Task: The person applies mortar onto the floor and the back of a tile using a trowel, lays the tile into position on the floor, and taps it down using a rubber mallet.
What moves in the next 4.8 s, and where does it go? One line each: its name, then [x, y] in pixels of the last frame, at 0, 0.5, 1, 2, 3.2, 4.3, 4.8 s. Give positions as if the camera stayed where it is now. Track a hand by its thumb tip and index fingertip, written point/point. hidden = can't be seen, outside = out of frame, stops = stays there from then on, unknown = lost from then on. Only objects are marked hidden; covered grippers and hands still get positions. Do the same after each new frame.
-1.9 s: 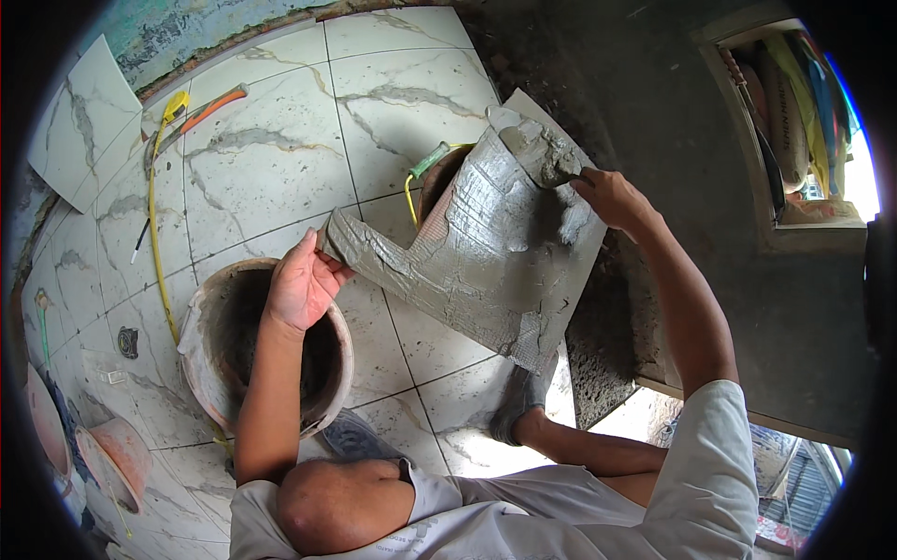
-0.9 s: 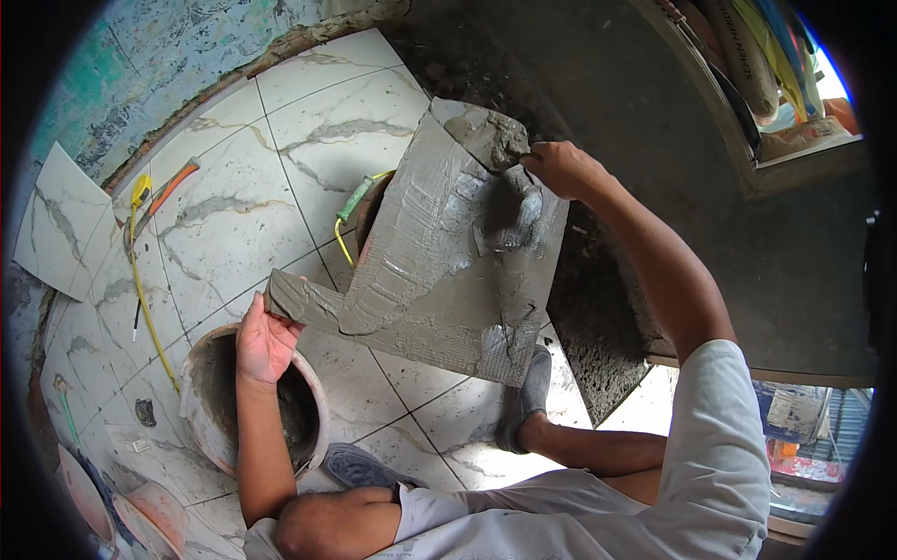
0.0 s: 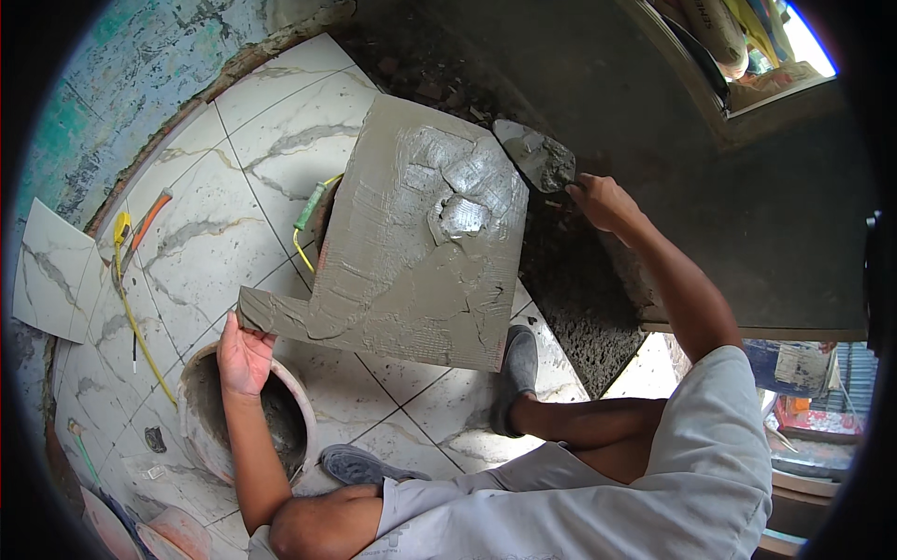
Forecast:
notched white marble-pattern tile: [421, 238] [420, 238] [418, 248] [400, 257] [412, 247] [428, 236] [500, 206]
metal trowel with wooden handle: [547, 162] [552, 182] [520, 305] [441, 340] [289, 438] stops
left hand: [227, 313]/[251, 296] [223, 316]/[246, 300] [222, 312]/[244, 297] [233, 304]/[254, 290] [292, 430]/[304, 407] [308, 339]/[291, 260] [534, 223]/[506, 119]
right hand: [567, 190]/[576, 188] [574, 203]/[582, 211] [561, 318]/[569, 317] [485, 384]/[501, 373] [507, 211]/[522, 203] [520, 269]/[496, 264] [526, 259]/[509, 256]

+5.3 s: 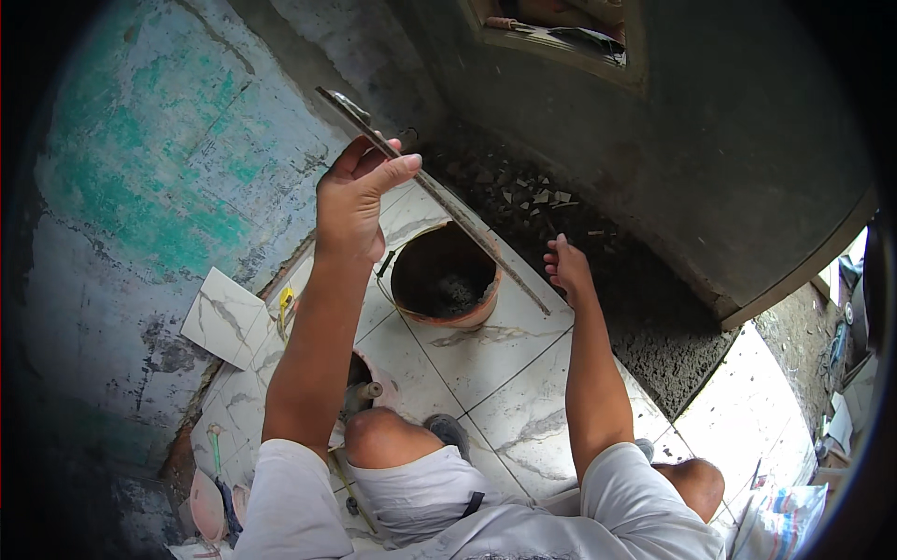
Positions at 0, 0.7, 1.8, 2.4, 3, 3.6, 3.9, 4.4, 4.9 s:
notched white marble-pattern tile: [460, 217] [479, 226] [459, 198] [411, 171] [439, 100] [731, 220] [749, 348] [694, 445] [646, 382]
left hand: [411, 159]/[388, 136] [526, 230]/[482, 186] [449, 137]/[423, 123] [377, 92]/[363, 95] [316, 77]/[335, 82] [617, 304]/[629, 302] [623, 318]/[624, 310] [648, 384]/[641, 380] [587, 325]/[580, 330]
right hand: [559, 235]/[547, 244] [575, 222]/[591, 221] [520, 239]/[534, 234] [467, 170]/[480, 166] [401, 14]/outside unknown

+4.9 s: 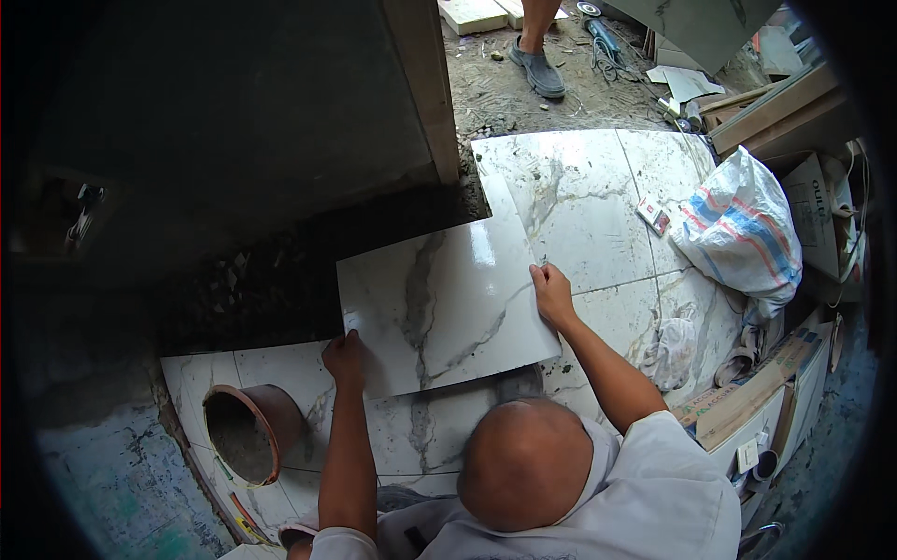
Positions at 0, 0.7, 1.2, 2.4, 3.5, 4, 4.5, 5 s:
notched white marble-pattern tile: [442, 308] [423, 297] [416, 293] [419, 307] [410, 290] [404, 283] [403, 278] [411, 279]
left hand: [349, 333]/[352, 339] [330, 325]/[333, 331] [322, 319]/[322, 321] [329, 333]/[331, 334] [325, 317]/[324, 316] [322, 307]/[324, 310] stops
right hand: [533, 266]/[538, 278] [503, 264]/[509, 278] [493, 272]/[499, 284] [497, 286]/[503, 298] [489, 269]/[497, 278] [488, 270]/[499, 267] [488, 282]/[501, 267] [492, 331]/[501, 291]

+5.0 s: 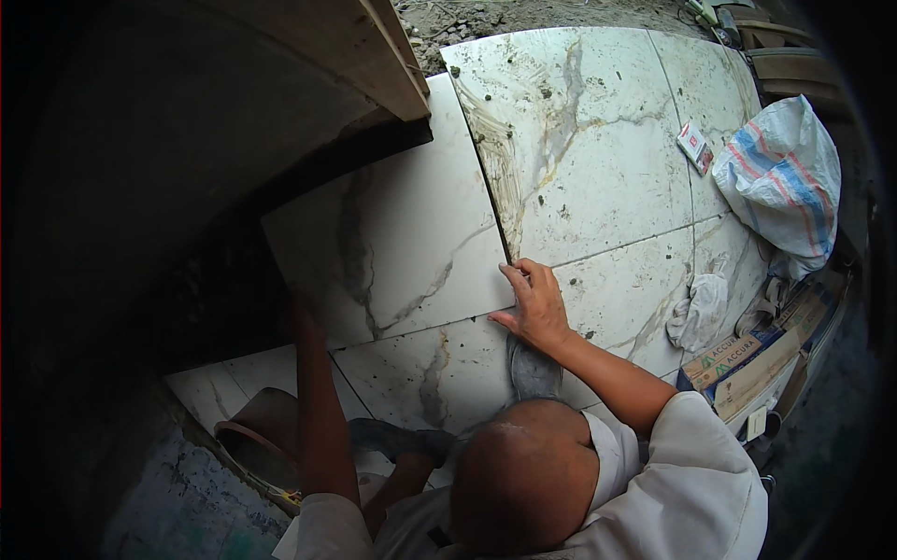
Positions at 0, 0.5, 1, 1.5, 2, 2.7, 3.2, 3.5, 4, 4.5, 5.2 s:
notched white marble-pattern tile: [388, 244] [390, 239] [389, 228] [387, 223] stops
left hand: [292, 287]/[296, 284] [290, 284]/[291, 284] [289, 275]/[291, 278] [286, 276]/[288, 275] [283, 269]/[284, 271] [288, 264]/[292, 267] [290, 266]/[289, 269] [304, 270]/[290, 278] [317, 285]/[300, 289] [320, 288]/[298, 296] [341, 289]/[293, 296]
right hand: [500, 307]/[508, 262] [512, 308]/[514, 282] [511, 297]/[522, 280] [506, 294]/[521, 276] [503, 290]/[518, 269] [507, 287]/[522, 271] [506, 286]/[512, 271] [505, 286]/[514, 272] [506, 284]/[519, 277] [506, 283]/[519, 280] [451, 53]/[446, 37]

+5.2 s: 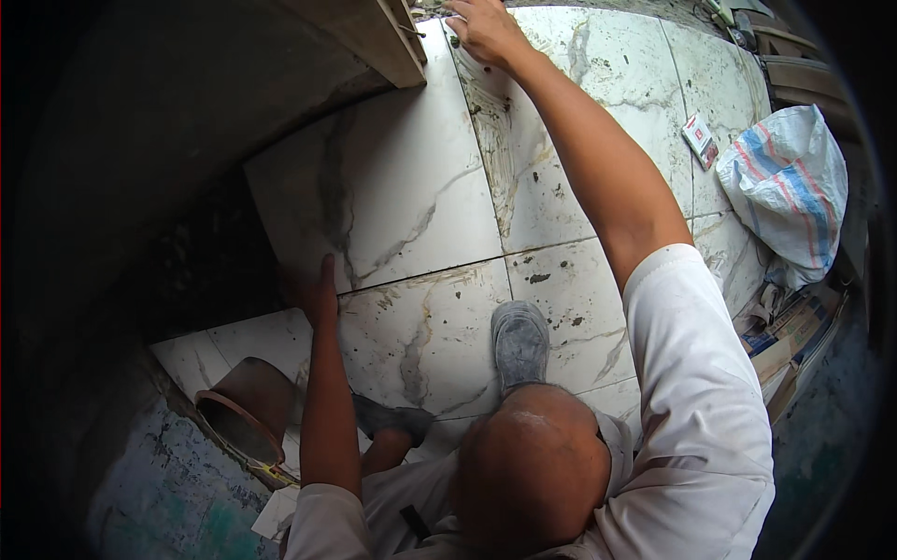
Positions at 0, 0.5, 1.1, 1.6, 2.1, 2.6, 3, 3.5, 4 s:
left hand: [326, 259]/[277, 265] [342, 266]/[289, 262] [332, 270]/[283, 266] unknown
right hand: [451, 23]/[448, 7] [441, 24]/[437, 15] [445, 123]/[457, 136] [393, 261]/[415, 263] [386, 269]/[409, 270] [343, 266]/[364, 266] [330, 284]/[349, 279] [322, 293]/[344, 286] [412, 167]/[429, 128]

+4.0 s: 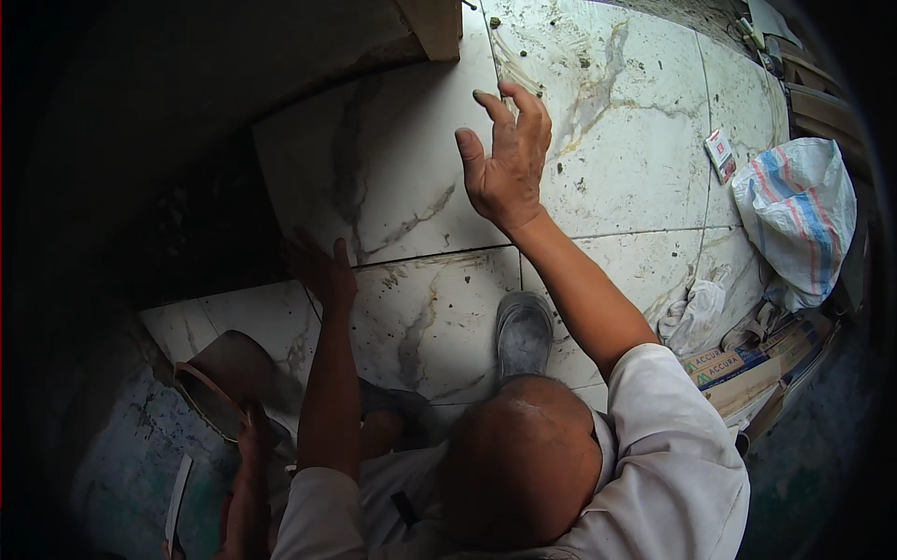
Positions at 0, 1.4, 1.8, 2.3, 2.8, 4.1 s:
notched white marble-pattern tile: hidden [413, 161] [411, 161] [399, 163] [392, 166] [386, 165]
right hand: [442, 142]/[465, 104] [464, 2]/[460, 3] [464, 5]/[459, 5] [463, 4]/outside [511, 209]/[519, 201] [510, 211]/[518, 202]

